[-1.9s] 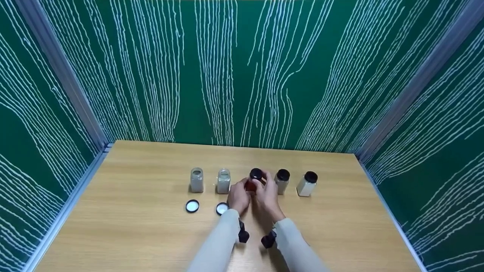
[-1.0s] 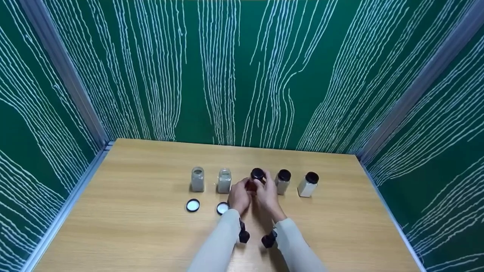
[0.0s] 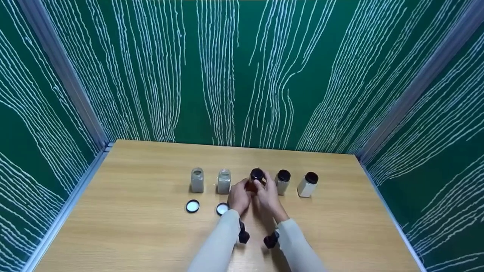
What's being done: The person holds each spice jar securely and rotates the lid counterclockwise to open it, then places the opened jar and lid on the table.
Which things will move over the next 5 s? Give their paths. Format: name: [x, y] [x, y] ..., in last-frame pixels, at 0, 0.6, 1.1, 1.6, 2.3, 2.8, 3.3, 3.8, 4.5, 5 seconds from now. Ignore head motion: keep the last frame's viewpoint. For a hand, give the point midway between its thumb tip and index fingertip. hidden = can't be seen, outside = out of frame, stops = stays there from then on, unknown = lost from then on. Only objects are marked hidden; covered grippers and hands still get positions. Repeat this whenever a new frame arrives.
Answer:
black lid of the red spice jar: [256, 174] [257, 173] [257, 173] [261, 170] [263, 172] [267, 169] [269, 176] [269, 182] [262, 197] [256, 208]
right hand: [266, 174] [267, 174] [267, 173] [269, 170] [271, 170] [274, 167] [278, 176] [278, 181] [271, 197] [265, 208]

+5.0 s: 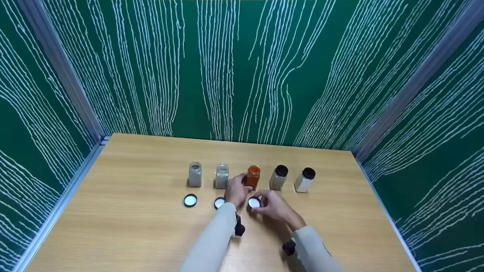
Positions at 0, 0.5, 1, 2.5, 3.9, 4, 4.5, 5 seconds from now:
left hand: [260, 179] [260, 179] [260, 179] [259, 179] [265, 182] [269, 184] [284, 187] [285, 181]
right hand: [262, 203] [256, 208] [254, 208] [264, 196] [292, 167] stops

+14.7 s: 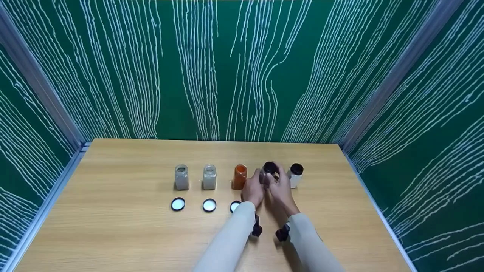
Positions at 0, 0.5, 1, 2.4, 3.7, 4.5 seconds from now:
black lid of the gray-brown spice jar: [269, 168] [269, 168] [269, 167] [269, 168] [275, 166] [278, 172]

